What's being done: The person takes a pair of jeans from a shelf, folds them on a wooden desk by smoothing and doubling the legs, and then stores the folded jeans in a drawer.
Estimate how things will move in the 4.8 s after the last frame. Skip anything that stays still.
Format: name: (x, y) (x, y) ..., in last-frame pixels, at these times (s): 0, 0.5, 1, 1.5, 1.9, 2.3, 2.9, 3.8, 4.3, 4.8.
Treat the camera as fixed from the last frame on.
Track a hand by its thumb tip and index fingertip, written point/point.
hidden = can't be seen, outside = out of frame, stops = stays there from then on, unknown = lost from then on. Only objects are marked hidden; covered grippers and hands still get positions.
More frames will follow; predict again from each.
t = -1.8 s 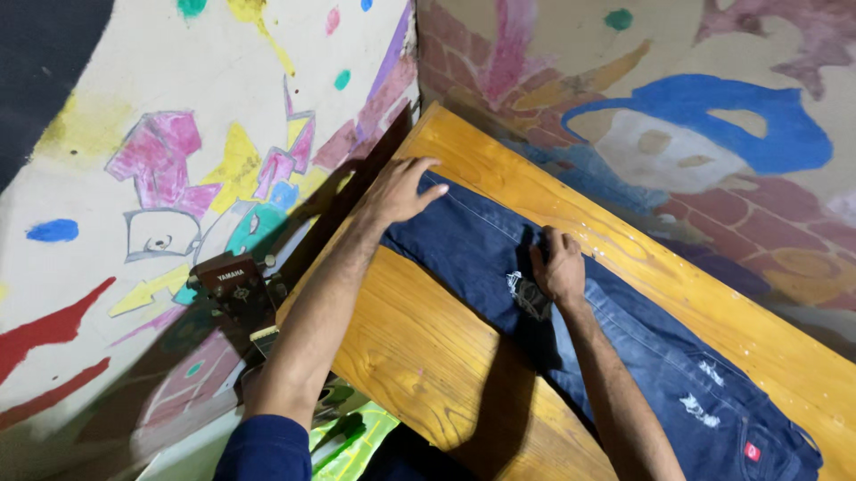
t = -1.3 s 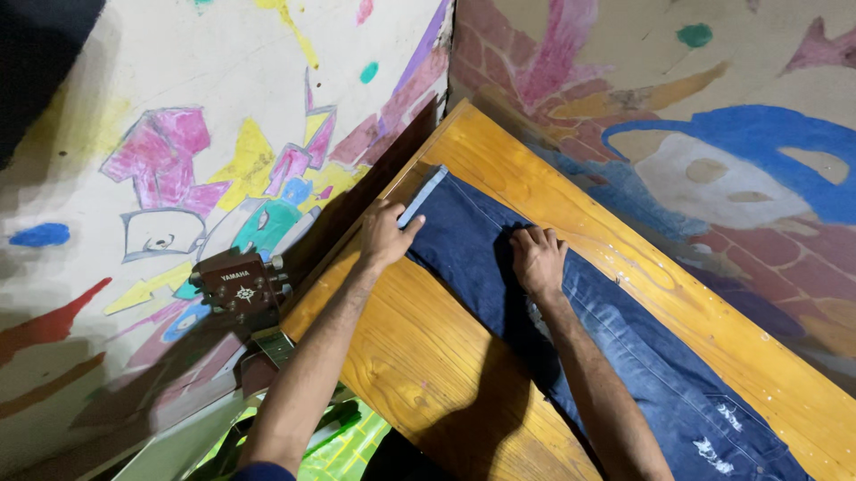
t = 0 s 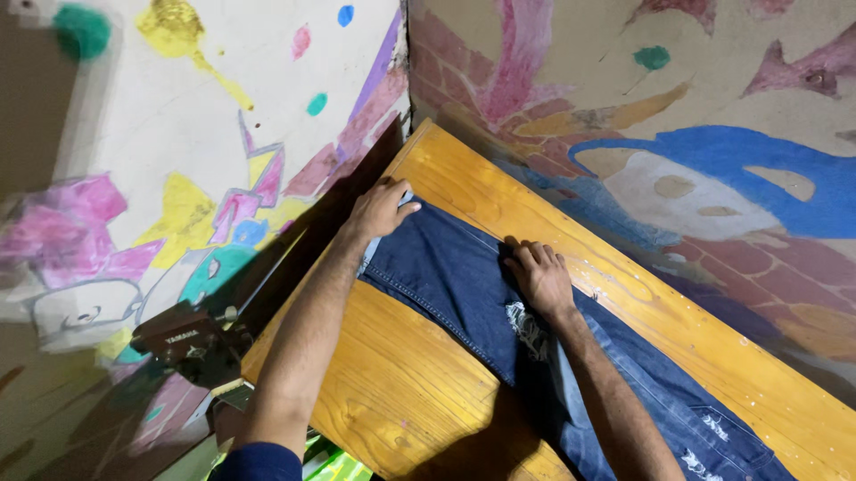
ripped dark blue jeans: (597, 342) (587, 370) (590, 364) (586, 354) (588, 346) (584, 344) (577, 373) (558, 374) (585, 393) (590, 393)
left hand: (418, 206)/(407, 189) (466, 265)/(470, 240) (472, 271)/(466, 228) (463, 226)/(469, 206) (459, 217)/(454, 208) (459, 213)/(452, 200) (526, 365)/(540, 330) (646, 436)/(663, 412) (681, 425)/(675, 413) (699, 414)/(695, 395)
right hand: (507, 264)/(517, 249) (555, 296)/(568, 287) (584, 302)/(591, 299) (573, 298)/(582, 286) (571, 288)/(581, 281) (568, 286)/(585, 276) (633, 385)/(643, 378) outside outside outside

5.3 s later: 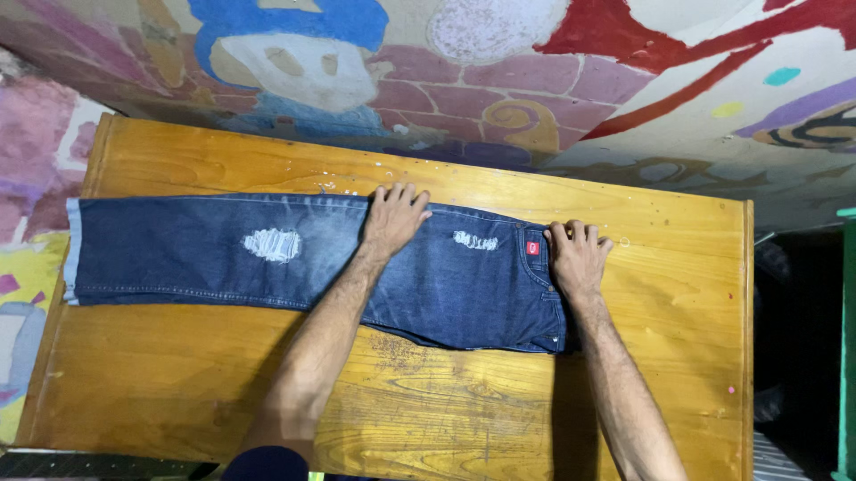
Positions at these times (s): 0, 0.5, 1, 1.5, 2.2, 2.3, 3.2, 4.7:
ripped dark blue jeans: (332, 257) (342, 252) (339, 250) (325, 253) (286, 235) (285, 236) (269, 234) (394, 257)
left hand: (431, 214)/(421, 198) (470, 306)/(472, 258) (394, 256)/(387, 225) (347, 275)/(333, 224) (87, 265)/(17, 250) (89, 269)/(16, 255) (66, 240)/(62, 206) (296, 270)/(290, 228)
right hand: (546, 233)/(554, 227) (476, 289)/(493, 250) (474, 275)/(484, 241) (357, 266)/(364, 231) (163, 249)/(162, 216) (132, 250)/(137, 215) (77, 222)/(113, 202) (363, 221)/(371, 212)

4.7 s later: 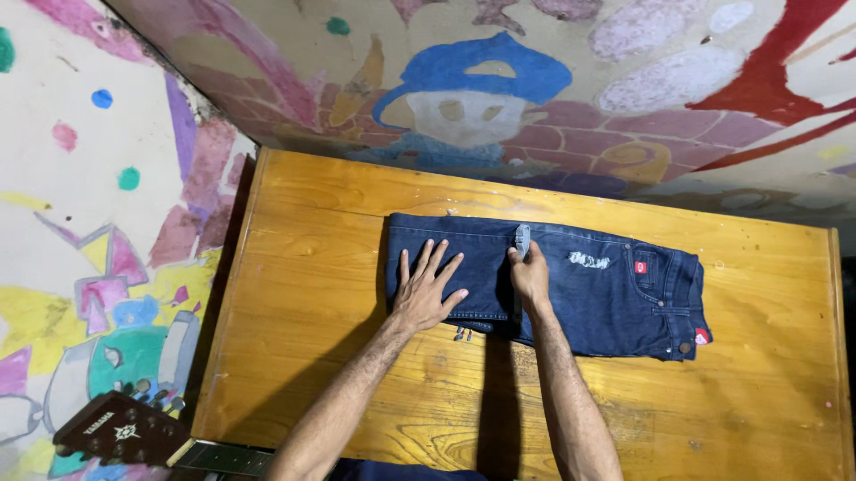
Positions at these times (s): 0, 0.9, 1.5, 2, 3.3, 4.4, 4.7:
ripped dark blue jeans: (551, 287) (547, 285) (540, 282) (536, 285) (543, 286) (558, 280) (609, 290)
left hand: (465, 293)/(459, 255) (445, 324)/(458, 274) (427, 321)/(437, 281) (421, 297)/(415, 268) (420, 281)/(408, 255) (456, 272)/(463, 251) (553, 279)/(553, 269)
right hand: (512, 251)/(516, 243) (498, 253)/(498, 260) (480, 251)/(496, 242) (461, 264)/(475, 239) (500, 265)/(524, 242) (493, 252)/(500, 236) (569, 255)/(553, 239)

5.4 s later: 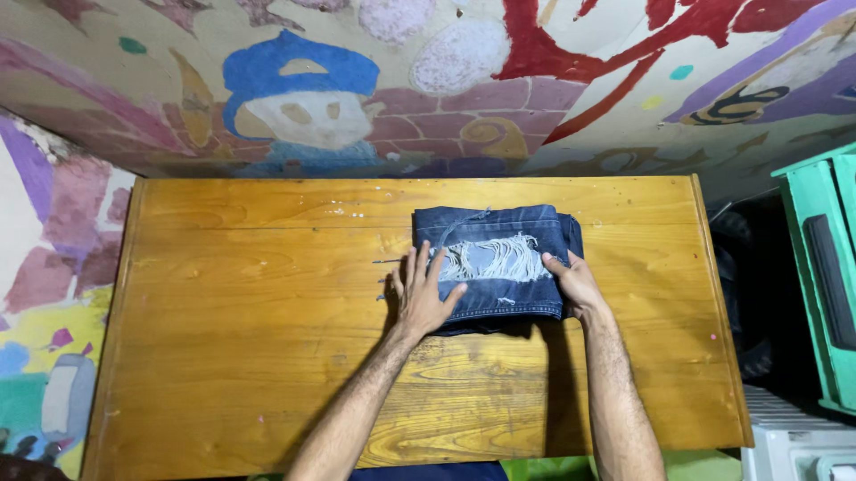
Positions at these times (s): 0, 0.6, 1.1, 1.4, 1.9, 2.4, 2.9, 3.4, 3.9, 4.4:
ripped dark blue jeans: (495, 265) (517, 264) (520, 268) (520, 271) (520, 275) (520, 277) (523, 275) (530, 272) (527, 273) (520, 276)
left hand: (462, 286)/(441, 249) (498, 289)/(478, 253) (495, 292)/(479, 254) (493, 293)/(482, 256) (519, 313)/(494, 278) (462, 277)/(439, 246) (450, 284)/(438, 266) (507, 269)/(502, 261) (462, 259)/(443, 236) (477, 270)/(449, 230)
right hand: (546, 256)/(538, 250) (571, 257)/(583, 248) (571, 270)/(605, 250) (569, 284)/(605, 267) (571, 290)/(613, 259) (539, 261)/(556, 227) (542, 257)/(561, 228) (544, 256)/(563, 227) (544, 256)/(562, 227) (565, 270)/(575, 232)

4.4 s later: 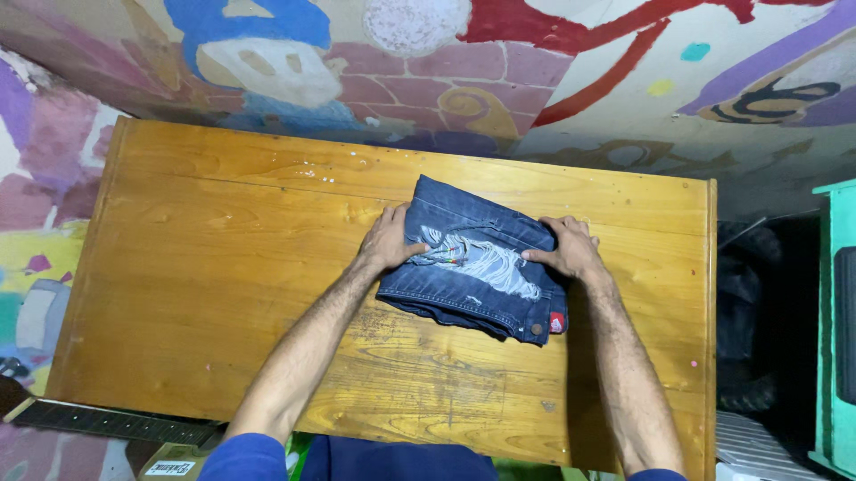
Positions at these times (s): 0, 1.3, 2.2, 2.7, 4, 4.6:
ripped dark blue jeans: (475, 262) (488, 240) (447, 320) (450, 325) (464, 322) (468, 358)
left hand: (428, 252)/(406, 207) (443, 198)/(441, 177) (359, 370)/(373, 358) (397, 361)/(408, 323) (434, 306)/(408, 275) (434, 327)/(444, 331)
right hand: (522, 261)/(542, 220) (557, 251)/(562, 226) (482, 389)/(475, 357) (440, 359)/(473, 332) (490, 343)/(515, 347) (510, 377)/(502, 366)

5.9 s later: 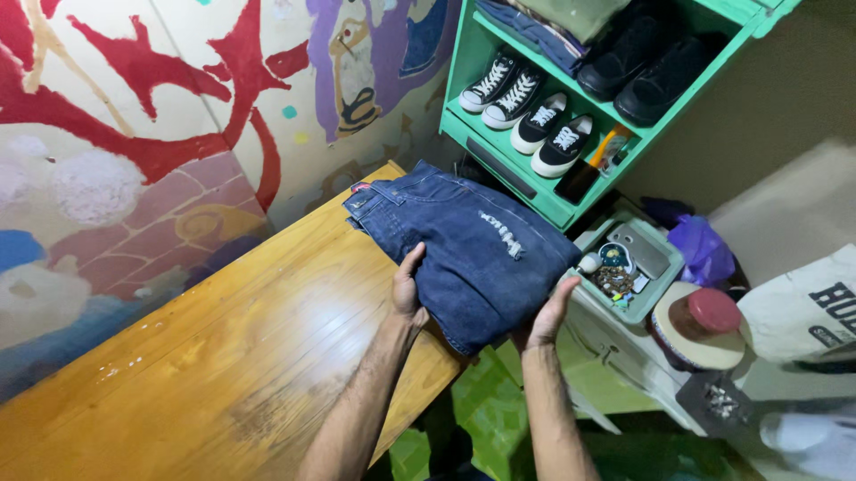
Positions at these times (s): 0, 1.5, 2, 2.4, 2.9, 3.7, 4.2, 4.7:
ripped dark blue jeans: (471, 251) (551, 75) outside outside outside outside outside outside
left hand: (422, 246)/(448, 239) (473, 106)/(491, 87) (482, 4)/outside outside outside outside outside outside
right hand: (580, 281)/(533, 252) (608, 102)/(600, 79) (600, 31)/(603, 9) outside outside outside outside outside

